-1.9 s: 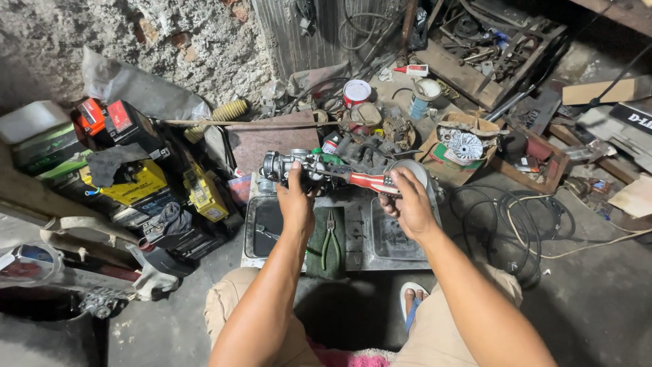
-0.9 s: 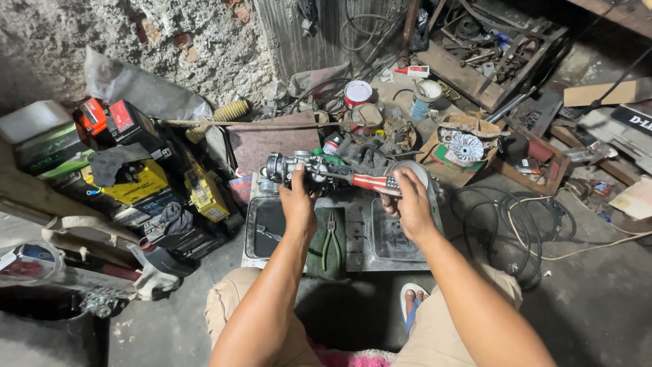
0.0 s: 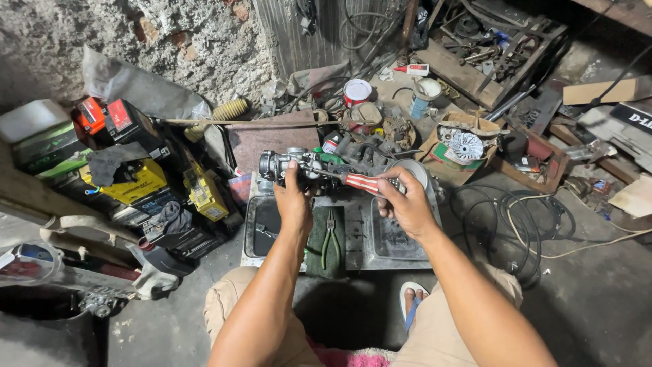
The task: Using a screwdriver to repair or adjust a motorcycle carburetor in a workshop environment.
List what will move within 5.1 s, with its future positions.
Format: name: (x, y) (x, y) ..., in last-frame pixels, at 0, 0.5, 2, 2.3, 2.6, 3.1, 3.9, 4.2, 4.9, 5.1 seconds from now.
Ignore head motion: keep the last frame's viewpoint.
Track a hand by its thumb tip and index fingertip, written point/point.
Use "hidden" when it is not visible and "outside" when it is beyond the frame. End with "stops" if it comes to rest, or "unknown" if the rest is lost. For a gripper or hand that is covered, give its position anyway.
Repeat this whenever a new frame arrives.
right hand: (378, 181)/(378, 179) (383, 176)/(376, 184) (379, 180)/(376, 179) (378, 181)/(375, 180) (381, 180)/(374, 179) (389, 175)/(376, 183) (391, 172)/(381, 180) (381, 177)/(377, 182) (389, 172)/(388, 178) (392, 170)/(388, 181)

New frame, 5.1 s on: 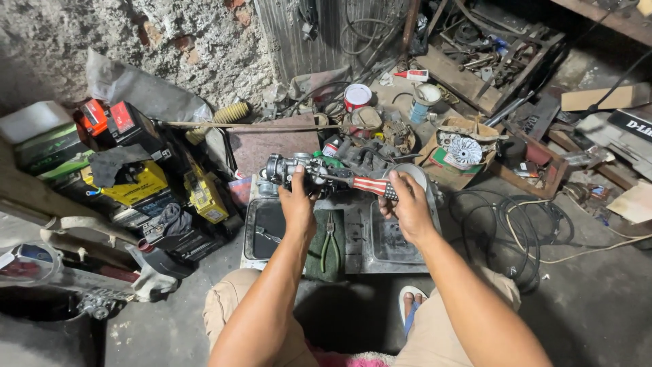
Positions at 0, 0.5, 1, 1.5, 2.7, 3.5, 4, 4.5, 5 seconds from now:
right hand: (391, 172)/(387, 183) (384, 176)/(381, 183) (383, 180)/(380, 178) (391, 175)/(380, 179) (379, 178)/(377, 184) (386, 181)/(383, 179) (390, 174)/(379, 183) (384, 177)/(379, 183) (379, 183)/(377, 179)

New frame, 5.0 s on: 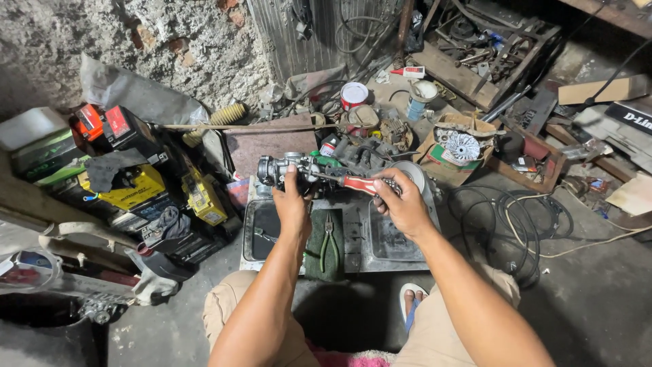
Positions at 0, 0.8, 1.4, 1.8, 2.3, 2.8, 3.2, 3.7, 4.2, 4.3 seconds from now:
right hand: (376, 183)/(374, 178) (381, 176)/(373, 179) (389, 174)/(383, 179) (384, 175)/(379, 184) (375, 183)/(376, 180) (378, 179)/(374, 186) (376, 182)/(373, 182) (374, 182)/(375, 177) (380, 179)/(373, 184) (382, 177)/(372, 186)

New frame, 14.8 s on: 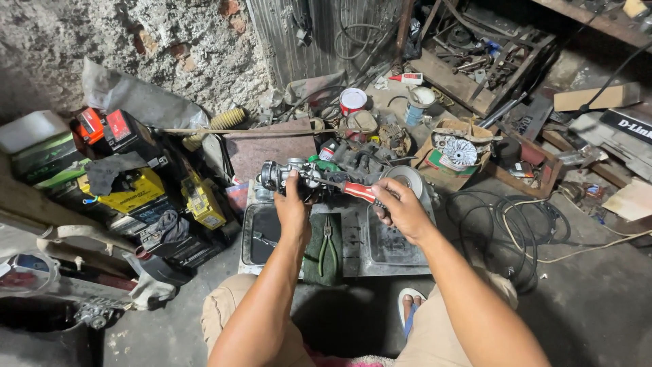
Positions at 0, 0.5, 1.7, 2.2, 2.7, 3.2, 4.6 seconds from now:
metal motorcycle carburetor: (295, 178) (296, 177) (294, 176) (289, 175) (286, 172) (281, 174) (282, 177)
left hand: (292, 176)/(289, 188) (292, 173)/(290, 186) (295, 173)/(287, 183) (285, 167)/(279, 174) (237, 178)/(268, 173) (256, 160)/(266, 163) (238, 170)/(261, 170)

